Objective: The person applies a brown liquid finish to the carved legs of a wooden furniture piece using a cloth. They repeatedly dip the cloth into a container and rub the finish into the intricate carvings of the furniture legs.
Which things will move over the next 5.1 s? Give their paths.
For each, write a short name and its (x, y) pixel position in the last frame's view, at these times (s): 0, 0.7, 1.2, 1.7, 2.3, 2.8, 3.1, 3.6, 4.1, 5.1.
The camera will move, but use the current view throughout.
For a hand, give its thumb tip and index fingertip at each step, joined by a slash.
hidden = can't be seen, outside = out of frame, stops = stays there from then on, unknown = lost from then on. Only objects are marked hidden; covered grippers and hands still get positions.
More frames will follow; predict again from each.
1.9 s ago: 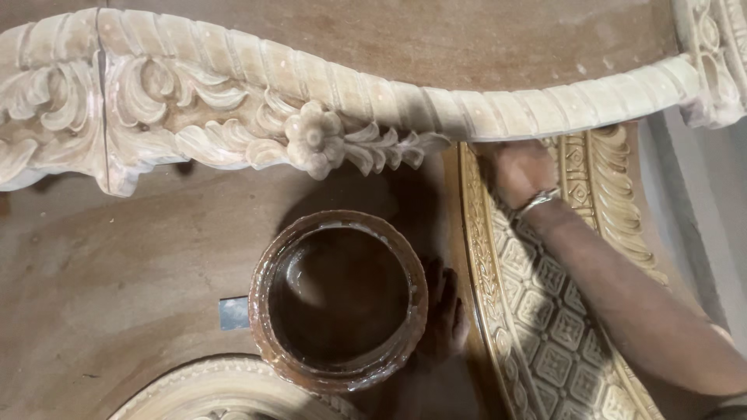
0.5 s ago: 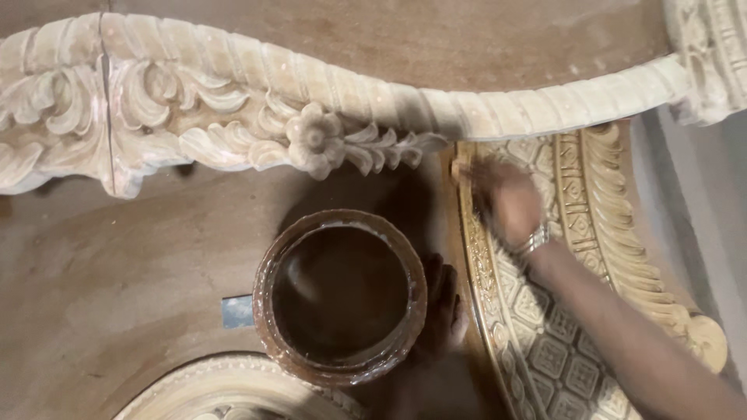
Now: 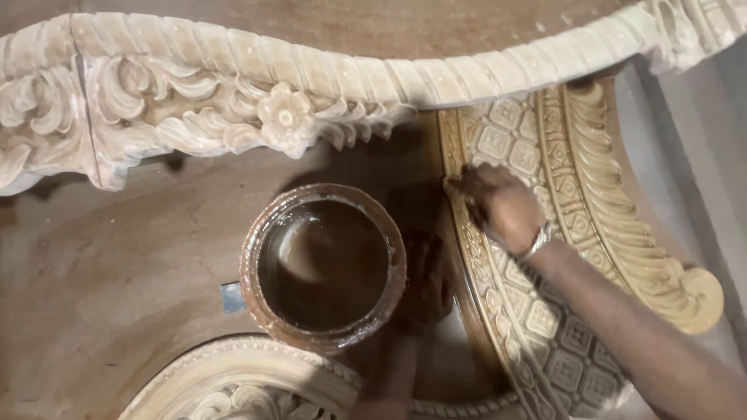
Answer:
orange polishing cloth: (458, 189) (480, 244) (487, 270) (511, 291) (495, 275) (499, 255) (512, 244) (492, 278) (508, 297) (538, 369)
left hand: (448, 256)/(439, 216) (437, 274)/(442, 241) (442, 274)/(442, 234) (444, 271)/(445, 237) (447, 268)/(448, 233) (447, 268)/(449, 234) (446, 265)/(449, 233) (445, 269)/(448, 239) (447, 268)/(446, 236) (447, 284)/(449, 256)
right hand: (471, 200)/(451, 183) (479, 253)/(478, 246) (473, 262)/(472, 259) (500, 286)/(500, 275) (495, 273)/(496, 269) (494, 249)/(496, 249) (524, 247)/(507, 235) (509, 296)/(488, 267) (507, 307)/(510, 301) (536, 367)/(538, 340)

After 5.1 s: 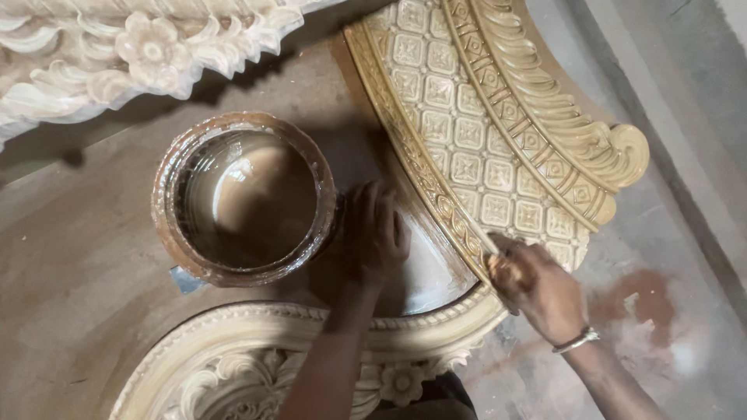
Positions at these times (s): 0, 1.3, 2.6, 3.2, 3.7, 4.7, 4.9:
orange polishing cloth: (500, 267) (502, 293) (520, 306) (513, 309) (523, 293) (514, 295) (507, 292)
left hand: (396, 213)/(390, 185) (423, 216)/(412, 180) (468, 295)/(462, 258) (463, 293)/(458, 257) (464, 294)/(456, 259) stops
right hand: (498, 265)/(494, 242) (498, 299)/(506, 287) (524, 333)/(522, 300) (522, 332)/(513, 303) (518, 298)/(525, 280) (518, 298)/(513, 280) (496, 289)/(499, 270)

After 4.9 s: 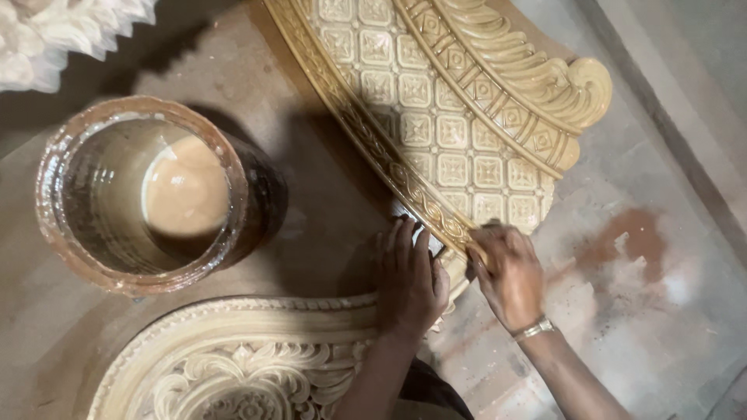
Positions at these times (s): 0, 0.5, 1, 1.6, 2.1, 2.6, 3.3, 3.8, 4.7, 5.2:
orange polishing cloth: (480, 251) (467, 236) (442, 224) (458, 231) (443, 218) (445, 206) (451, 230) (386, 175) (292, 59) (339, 56)
left hand: (437, 262)/(424, 225) (432, 261)/(419, 226) (425, 259)/(415, 227) (423, 267)/(410, 235) (421, 263)/(405, 228) (416, 252)/(399, 217) (419, 248)/(394, 215) (413, 251)/(386, 215) (415, 246)/(382, 212) (418, 249)/(396, 214)
right hand: (469, 249)/(469, 230) (469, 233)/(475, 227) (457, 243)/(459, 203) (463, 245)/(461, 216) (447, 220)/(436, 196) (460, 223)/(430, 199) (480, 230)/(441, 230) (416, 180)/(384, 172) (305, 46)/(274, 43) (342, 64)/(335, 42)

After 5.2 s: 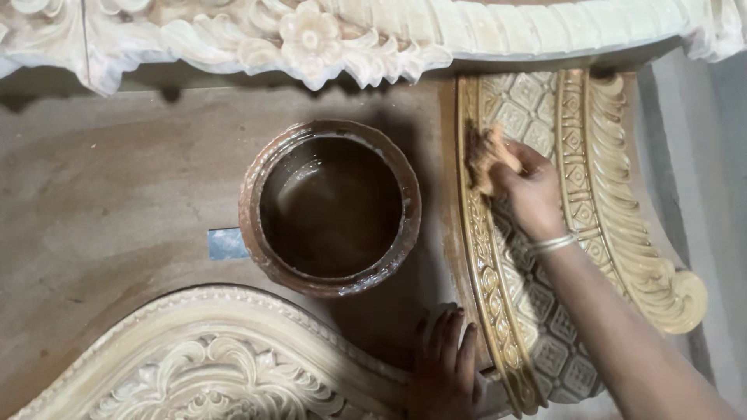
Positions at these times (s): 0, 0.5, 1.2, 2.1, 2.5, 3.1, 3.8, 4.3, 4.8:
orange polishing cloth: (491, 157) (473, 147) (485, 203) (486, 273) (562, 314) (614, 399) outside outside outside
left hand: (481, 360)/(475, 315) (503, 353)/(489, 303) (489, 346)/(482, 301) (486, 326)/(478, 277) (591, 371)/(580, 313) outside outside outside outside
right hand: (491, 165)/(493, 145) (480, 149)/(489, 144) (490, 204)/(492, 201) (494, 270)/(474, 252) (547, 342)/(553, 305) (637, 393)/(630, 370) outside outside outside

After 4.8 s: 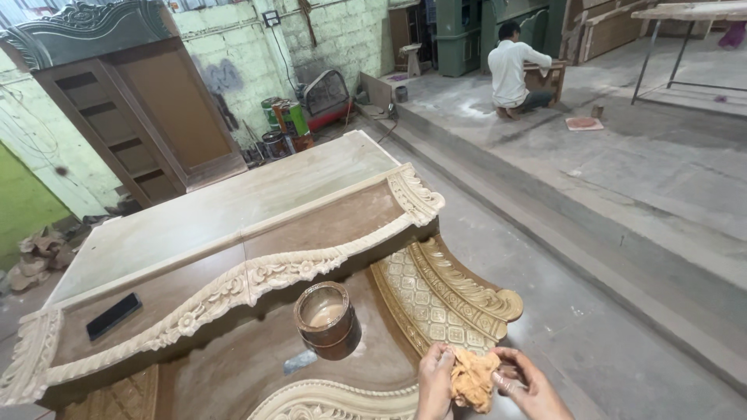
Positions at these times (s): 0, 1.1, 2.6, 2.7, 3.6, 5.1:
orange polishing cloth: (473, 377) (494, 366) (499, 342) (498, 351) (526, 386) (387, 367)
left hand: (452, 341)/(458, 344) (477, 353)/(490, 357) (396, 341)/(412, 340) (401, 338)/(416, 343) (493, 301)/(496, 307) (257, 232)/(270, 238)
right hand: (492, 374)/(491, 348) (508, 377)/(506, 353) (591, 283)/(581, 282) (593, 281)/(581, 281) (548, 370)/(527, 347) (503, 371)/(495, 357)

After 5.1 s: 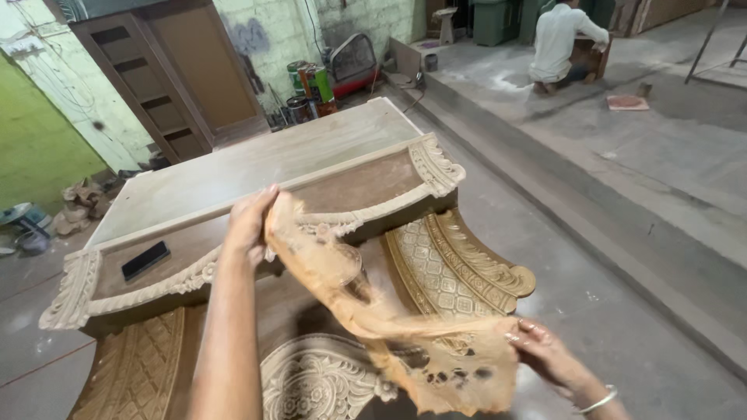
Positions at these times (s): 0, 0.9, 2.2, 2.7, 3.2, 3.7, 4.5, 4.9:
orange polishing cloth: (391, 327) (534, 395) (482, 386) (468, 363) (431, 338) (389, 306) (348, 291) (354, 270)
left hand: (273, 188)/(286, 195) (518, 357)/(529, 357) (482, 353)/(464, 338) (460, 340)/(447, 332) (421, 327)/(420, 329) (373, 301)/(375, 304) (317, 299)/(324, 308) (320, 298)/(326, 302)
right hand: (505, 343)/(499, 329) (582, 376)/(553, 361) (488, 367)/(493, 326) (477, 354)/(460, 347) (430, 336)/(424, 328) (391, 294)/(393, 299) (336, 288)/(336, 288) (342, 268)/(347, 266)

